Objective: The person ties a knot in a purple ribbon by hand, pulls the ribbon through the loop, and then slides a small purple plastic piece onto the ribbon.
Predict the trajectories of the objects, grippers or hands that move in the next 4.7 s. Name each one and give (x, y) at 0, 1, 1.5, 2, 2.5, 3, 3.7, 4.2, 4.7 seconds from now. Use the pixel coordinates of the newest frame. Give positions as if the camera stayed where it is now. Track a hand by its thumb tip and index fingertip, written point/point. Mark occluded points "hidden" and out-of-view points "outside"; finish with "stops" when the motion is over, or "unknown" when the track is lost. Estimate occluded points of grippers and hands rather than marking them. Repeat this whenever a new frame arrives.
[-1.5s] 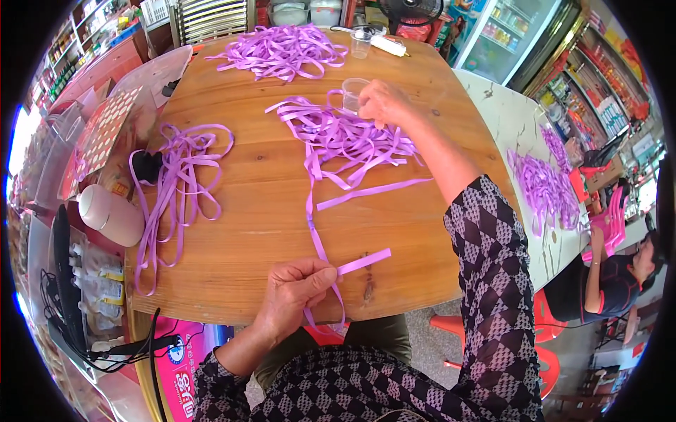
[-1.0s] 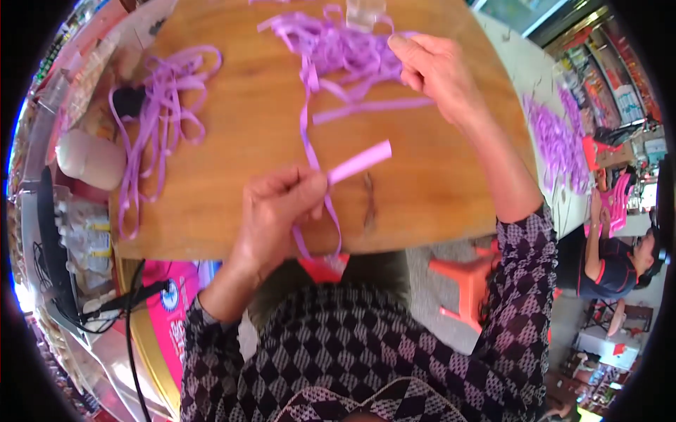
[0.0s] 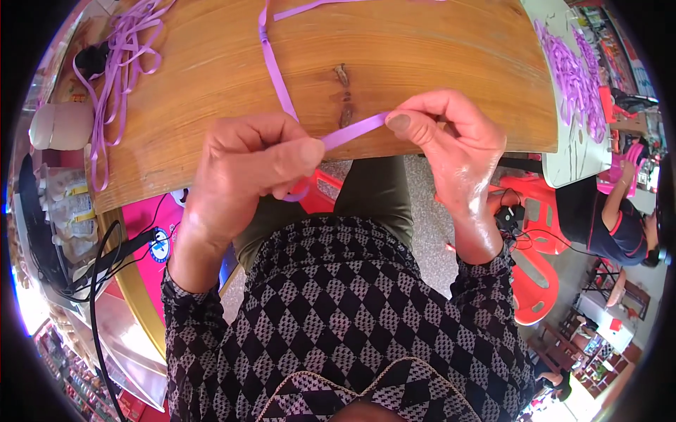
purple ribbon: (336, 138) (320, 152) (343, 170) (331, 164) (336, 156) (341, 149) (341, 166) (344, 164) (349, 163)
left hand: (312, 143)/(314, 150) (339, 165)/(334, 146) (333, 156)/(336, 143) (323, 146)/(329, 158) (325, 138)/(331, 149) (329, 139)/(337, 150) (310, 170)/(304, 127) (302, 151)/(305, 114) (342, 171)/(342, 159)
right hand: (394, 116)/(401, 104) (348, 154)/(354, 143) (347, 145)/(340, 131) (342, 155)/(346, 133) (344, 163)/(351, 143) (355, 153)/(355, 149) (357, 172)/(371, 171) (369, 171)/(373, 169) (368, 169)/(381, 169)

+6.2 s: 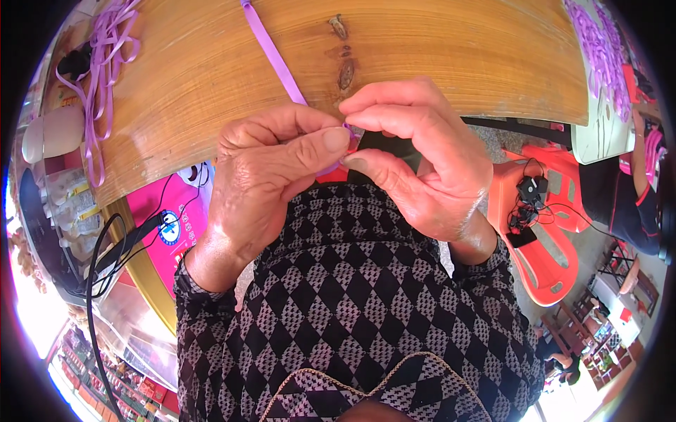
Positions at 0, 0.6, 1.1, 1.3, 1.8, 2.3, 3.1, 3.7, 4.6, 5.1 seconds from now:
purple ribbon: (349, 141) (335, 174) (346, 160) (346, 153) (355, 153) (352, 156) (350, 158) (345, 159) (358, 170) (356, 181)
small plastic piece: (357, 132) (356, 173) (355, 161) (354, 156) (357, 154) (353, 156) (350, 158) (347, 159) (364, 169) hidden
left hand: (335, 131)/(345, 129) (322, 162)/(319, 169) (348, 161)/(347, 158) (342, 156)/(342, 154) (348, 160)/(348, 161) (340, 151)/(344, 158) (341, 159)/(345, 163) (338, 169)/(339, 160) (344, 185)/(341, 171) (346, 187)/(345, 183)
right hand: (357, 154)/(360, 116) (361, 170)/(359, 161) (362, 166)/(362, 151) (369, 163)/(367, 135) (371, 155)/(369, 142) (371, 163)/(359, 150) (371, 160)/(364, 153) (363, 161)/(358, 150) (377, 169)/(374, 164) (379, 166)/(373, 164)

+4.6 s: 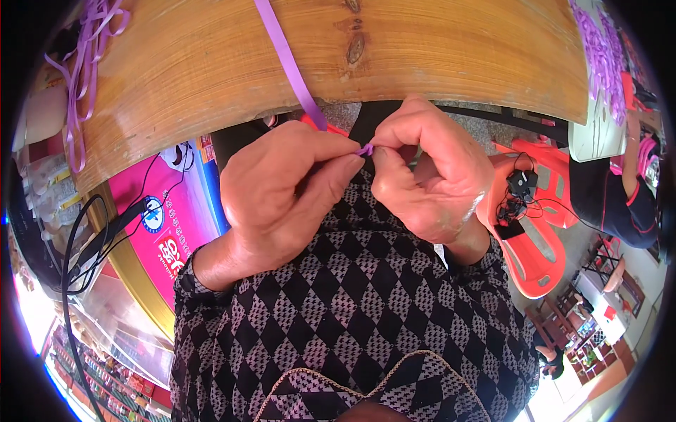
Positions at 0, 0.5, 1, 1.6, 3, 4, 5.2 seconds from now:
purple ribbon: (363, 151) (360, 163) (351, 160) (361, 157) (329, 157) (332, 154) (328, 143)
left hand: (347, 167)/(346, 151) (349, 169)/(348, 164) (339, 155)/(344, 150) (337, 157)/(343, 159) (359, 175)/(353, 152) (328, 150)/(334, 128) (321, 153)/(317, 138)
right hand: (383, 151)/(382, 144) (385, 148)/(382, 144) (437, 126)/(443, 118) (388, 159)/(397, 143) (352, 153)/(361, 136) (353, 142)/(361, 127) (341, 169)/(343, 129)

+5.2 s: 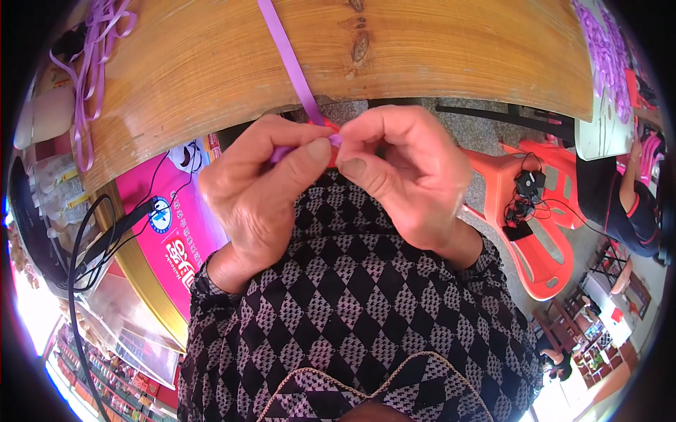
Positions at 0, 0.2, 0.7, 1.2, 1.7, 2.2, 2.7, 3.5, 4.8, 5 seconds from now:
purple ribbon: (334, 140) (334, 138) (341, 131) (346, 134) (329, 128) (331, 153) (330, 157) (333, 148) (328, 146) (338, 147)
left hand: (327, 151)/(323, 135) (322, 138)/(325, 130) (330, 134)/(340, 119) (322, 137)/(333, 123) (323, 136)/(320, 118) (331, 157)/(328, 143) (320, 158)/(323, 144) (316, 156)/(300, 141) (309, 140)/(308, 127) (312, 151)/(311, 140)
right hand: (347, 166)/(348, 126) (353, 151)/(353, 121) (349, 155)/(353, 139) (348, 154)/(351, 149) (354, 153)/(354, 145) (350, 159)/(349, 148) (346, 170)/(348, 162) (339, 177)/(340, 160) (353, 156)/(347, 145) (359, 148)/(352, 136)

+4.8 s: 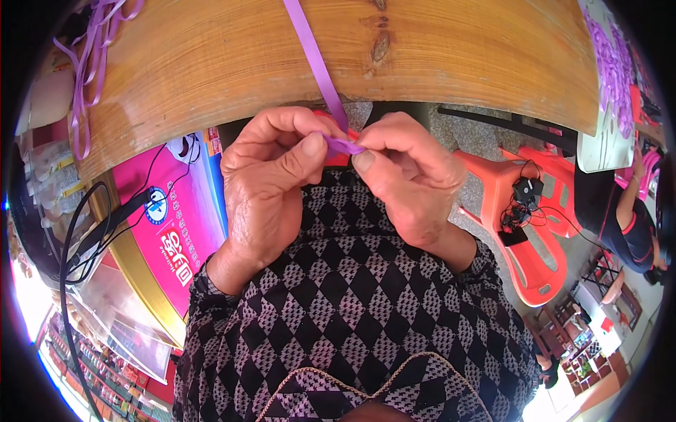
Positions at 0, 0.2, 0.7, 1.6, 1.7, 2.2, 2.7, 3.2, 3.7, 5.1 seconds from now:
purple ribbon: (341, 146) (351, 148) (342, 168) (336, 152) (334, 149) (336, 149) (337, 148) (344, 163) (343, 153) (344, 152)
small plastic piece: hidden hidden hidden (330, 143) (330, 141) hidden hidden hidden hidden (344, 146)
left hand: (323, 139)/(321, 125) (325, 150)/(324, 139) (338, 139)/(334, 129) (323, 157)/(292, 119) (318, 150)/(282, 113) (323, 156)/(306, 104) (327, 153)/(329, 144) (334, 168)/(335, 153) (334, 156)/(336, 148) (332, 138)/(338, 142)
right hand: (365, 157)/(360, 146) (372, 150)/(365, 137) (352, 176)/(347, 160) (347, 165)/(346, 155) (345, 166)/(344, 158) (349, 153)/(349, 142) (350, 162)/(352, 150) (360, 157)/(351, 164) (372, 152)/(375, 138) (346, 179)/(352, 153)

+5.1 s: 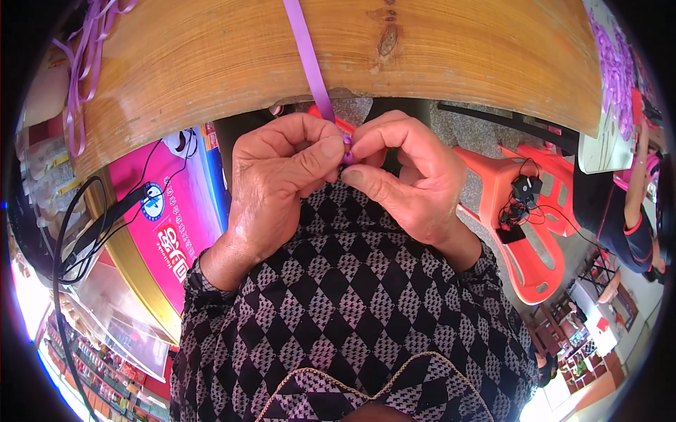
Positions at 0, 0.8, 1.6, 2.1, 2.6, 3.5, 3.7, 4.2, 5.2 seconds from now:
purple ribbon: (348, 148) (359, 152) (366, 150) (368, 155) (368, 155) (371, 163) (367, 165) (369, 161) (349, 153)
small plastic piece: (348, 141) hidden (363, 150) (368, 155) (368, 155) hidden hidden hidden hidden
left hand: (336, 133)/(341, 138) (346, 163)/(353, 141) (353, 162)/(354, 149) (359, 165)/(361, 147) (360, 163)/(363, 150) (356, 161)/(365, 163) (356, 165)/(358, 156) (364, 165)/(358, 158) (359, 167)/(360, 163)
right hand: (349, 175)/(356, 149) (366, 165)/(375, 153) (380, 161)/(387, 149) (382, 166)/(386, 150) (380, 164)/(383, 148) (366, 180)/(366, 153) (371, 175)/(375, 158) (372, 171)/(373, 150) (363, 186)/(365, 153)

